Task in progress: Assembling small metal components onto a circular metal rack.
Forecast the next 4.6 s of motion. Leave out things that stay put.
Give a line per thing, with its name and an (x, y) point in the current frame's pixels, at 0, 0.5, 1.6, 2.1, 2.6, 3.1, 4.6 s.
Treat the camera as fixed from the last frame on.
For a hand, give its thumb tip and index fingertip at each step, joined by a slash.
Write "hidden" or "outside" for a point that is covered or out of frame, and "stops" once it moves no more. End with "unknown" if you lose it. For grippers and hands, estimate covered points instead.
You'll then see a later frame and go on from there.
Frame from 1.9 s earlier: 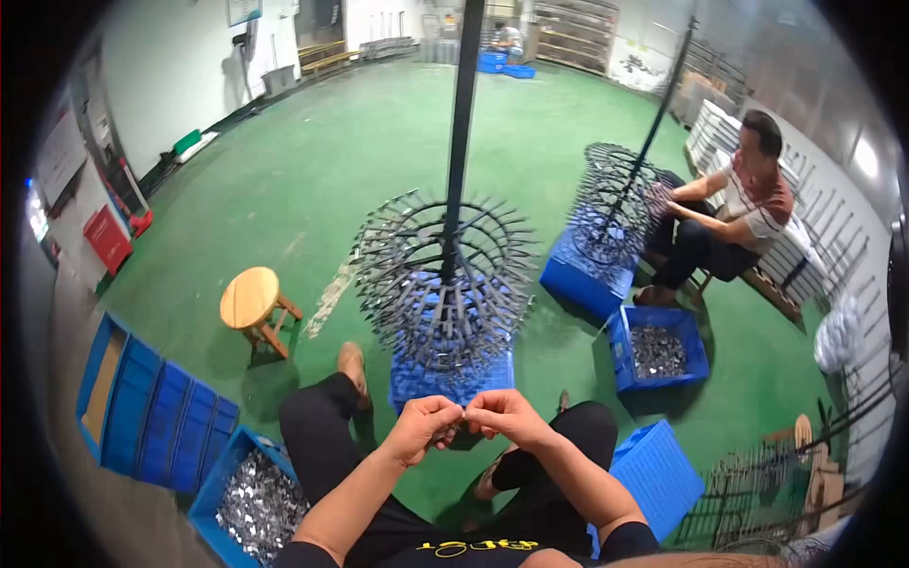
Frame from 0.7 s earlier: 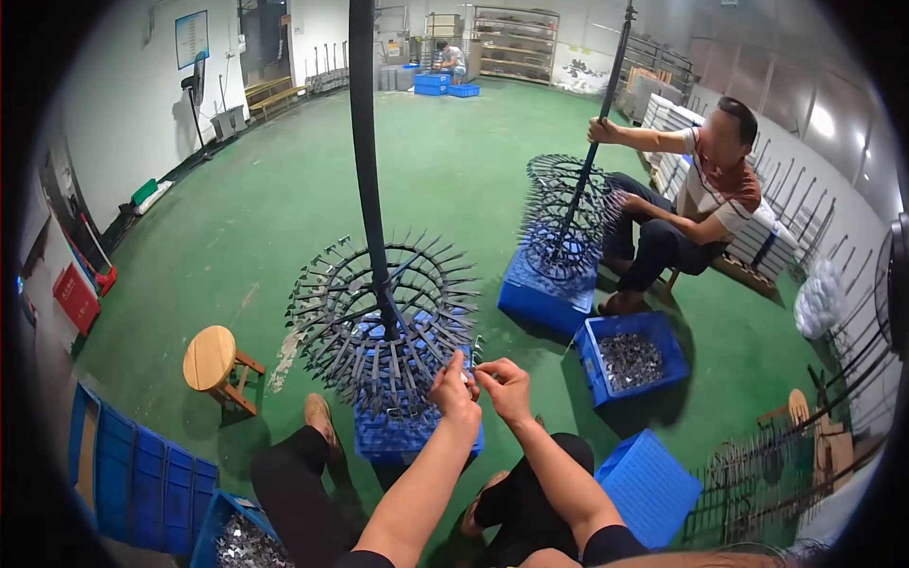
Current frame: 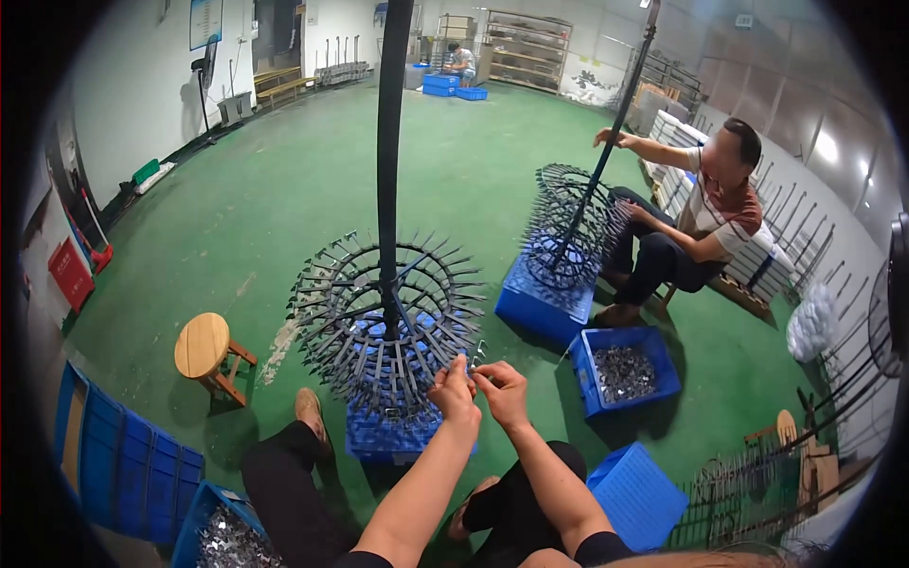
handful of small silver metal parts: (457, 388) (457, 390) (464, 417) (461, 447) (449, 408) (442, 400) (443, 400)
small silver metal clip: hidden hidden (472, 402) (463, 433) (476, 383) (464, 380) (460, 378)
left hand: (458, 357)/(456, 365) (456, 357)/(455, 367) (448, 384)/(466, 394) (460, 409)/(476, 422) (451, 376)/(454, 383) (446, 369)/(444, 381) (449, 368)/(444, 379)
right hand: (478, 376)/(475, 373) (476, 380)/(475, 374) (486, 399)/(484, 392) (477, 433)/(470, 425) (487, 385)/(485, 380) (474, 384)/(476, 385) (469, 382)/(476, 383)

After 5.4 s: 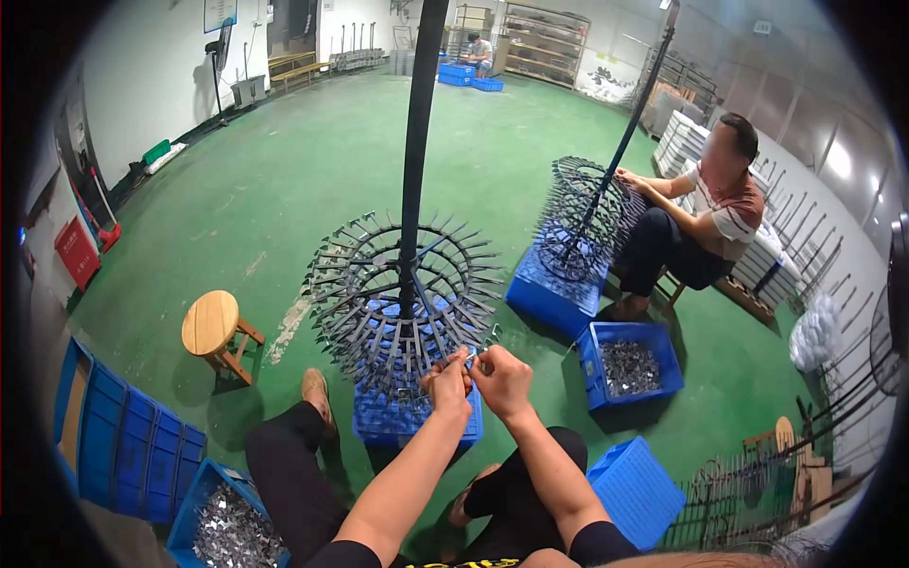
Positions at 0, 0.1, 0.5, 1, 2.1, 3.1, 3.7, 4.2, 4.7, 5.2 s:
handful of small silver metal parts: (454, 381) (452, 385) (441, 422) (436, 421) (437, 392) (437, 393) (430, 434) (432, 430) (442, 444) (435, 431)
small silver metal clip: hidden hidden (450, 420) (459, 406) (462, 375) (460, 371) hidden hidden hidden hidden
left hand: (459, 350)/(457, 356) (455, 357)/(458, 363) (424, 388)/(449, 393) (429, 388)/(438, 390) (444, 368)/(436, 370) (438, 372)/(442, 372) (412, 407)/(431, 402) (415, 413)/(430, 406) (437, 429)/(442, 422) (428, 417)/(431, 407)
right hand: (478, 365)/(486, 367) (481, 363)/(488, 365) (463, 428)/(459, 422) (470, 408)/(470, 405) (469, 379)/(476, 385) (467, 377)/(475, 383) (447, 445)/(448, 439) (449, 435)/(452, 433) stops

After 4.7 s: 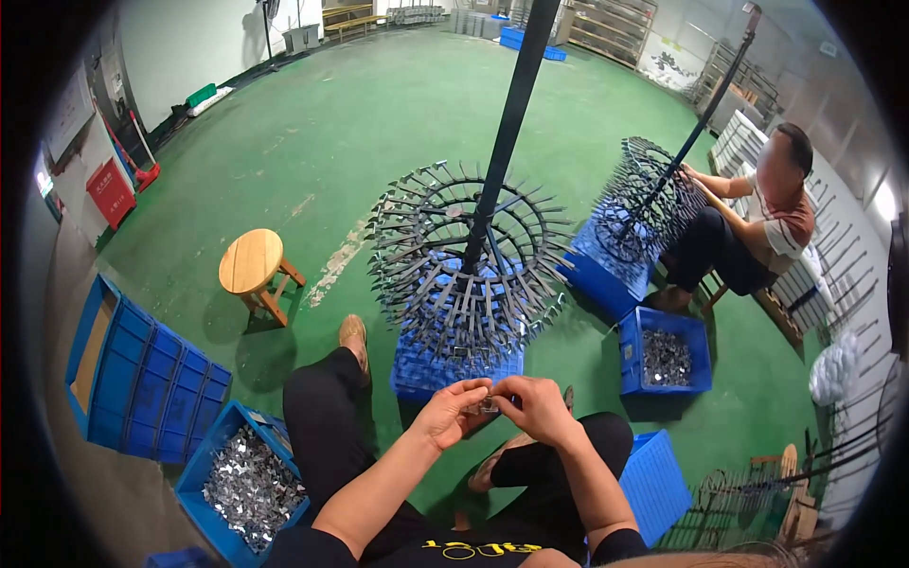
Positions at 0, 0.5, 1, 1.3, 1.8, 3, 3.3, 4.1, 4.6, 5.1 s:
handful of small silver metal parts: (483, 408) (479, 393) (473, 403) (467, 406) (466, 392) (467, 355) (467, 354) (453, 367) (454, 429) hidden
small silver metal clip: (490, 395) (489, 389) (496, 388) (488, 389) (494, 376) (493, 355) (493, 350) hidden hidden hidden
left hand: (480, 392)/(486, 385) (474, 378)/(478, 368) (474, 380)/(485, 377) (478, 383)/(484, 381) (491, 373)/(491, 368) (483, 328)/(481, 332) (485, 327)/(480, 332) (467, 339)/(474, 339) (472, 409)/(484, 418) (472, 398)/(479, 405)

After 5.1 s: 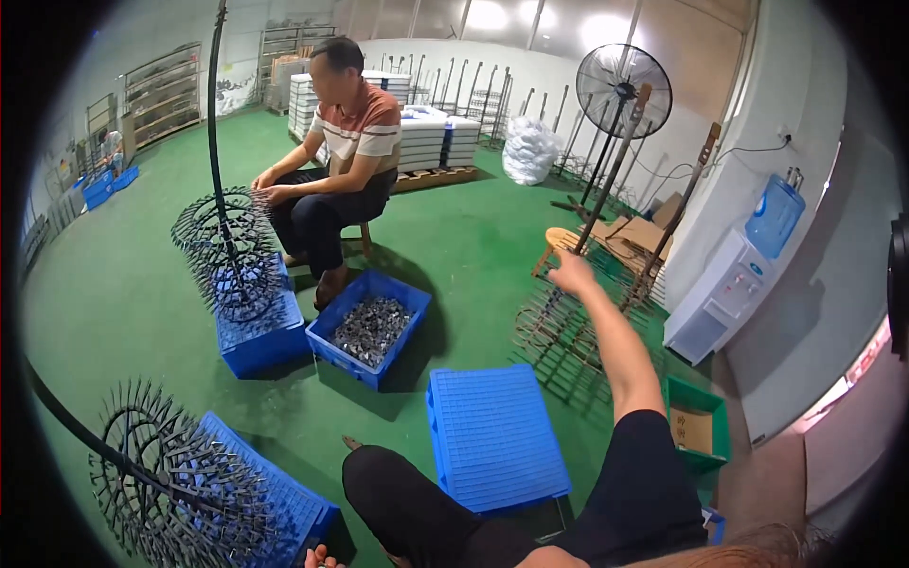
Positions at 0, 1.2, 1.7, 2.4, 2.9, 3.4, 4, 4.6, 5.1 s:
handful of small silver metal parts: hidden hidden hidden hidden hidden outside outside outside (247, 553)
small silver metal clip: hidden hidden hidden hidden hidden hidden hidden outside (259, 540)
left hand: (307, 549)/(316, 545) outside outside/(320, 567) (307, 560)/(318, 557) (303, 566)/(313, 562) outside/(316, 560) outside outside (228, 528)/(235, 529)
right hand: (555, 273)/(559, 252) (503, 283)/(497, 270) (515, 324)/(511, 307) (623, 237)/(624, 208) (615, 244)/(617, 232) (326, 556)/(322, 548) outside outside (265, 538)/(275, 539)

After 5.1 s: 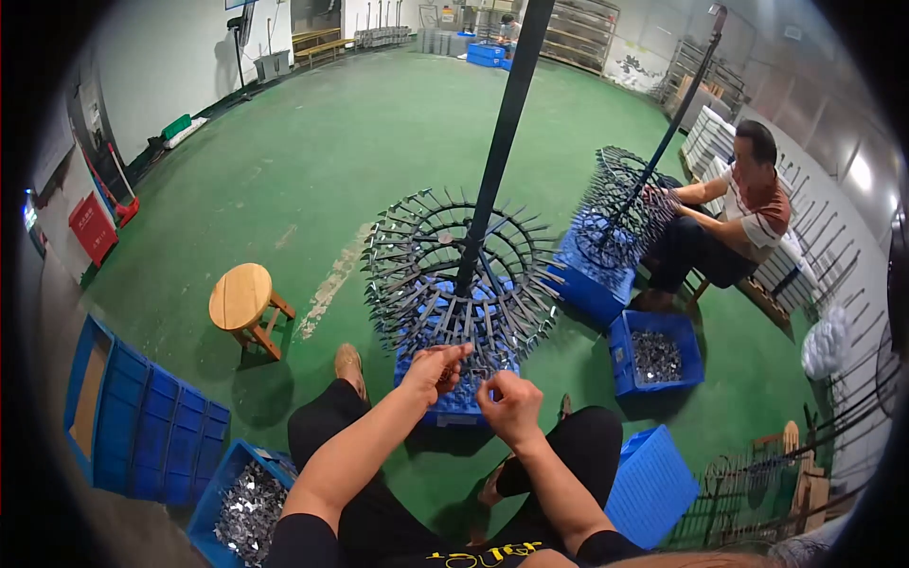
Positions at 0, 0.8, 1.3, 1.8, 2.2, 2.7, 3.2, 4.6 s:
handful of small silver metal parts: (446, 373) (448, 372) (449, 373) (446, 370) (429, 386) (496, 431) (521, 433) hidden
small silver metal clip: hidden hidden hidden hidden hidden (505, 428) (546, 415) (563, 288)
left hand: (462, 348)/(463, 355) (465, 348)/(449, 351) (466, 348)/(449, 349) (465, 347)/(448, 348) (440, 359)/(446, 365) (493, 397)/(510, 399) (523, 399)/(538, 402) (537, 283)/(526, 276)

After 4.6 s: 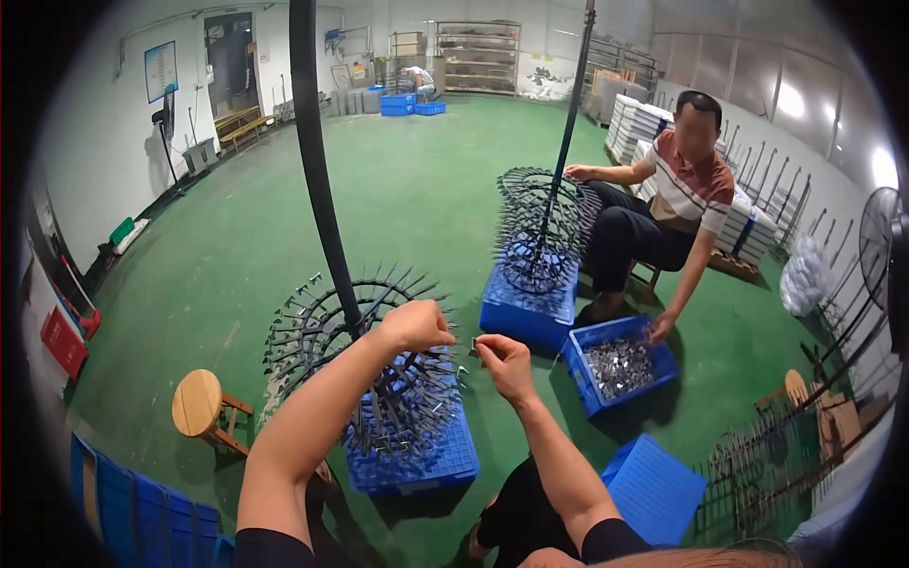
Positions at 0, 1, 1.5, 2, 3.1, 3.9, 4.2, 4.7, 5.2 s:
left hand: (441, 347)/(432, 342) (449, 349)/(441, 344) (449, 353)/(439, 347) (444, 350)/(435, 348) (453, 498)/(469, 507) (436, 515)/(446, 518) unknown
right hand: (478, 352)/(474, 348) (473, 352)/(470, 348) (475, 354)/(473, 350) (470, 353)/(469, 349) (633, 258)/(632, 239) (626, 198)/(631, 152) (602, 232)/(600, 224) (435, 510)/(418, 502) (439, 505)/(435, 493)

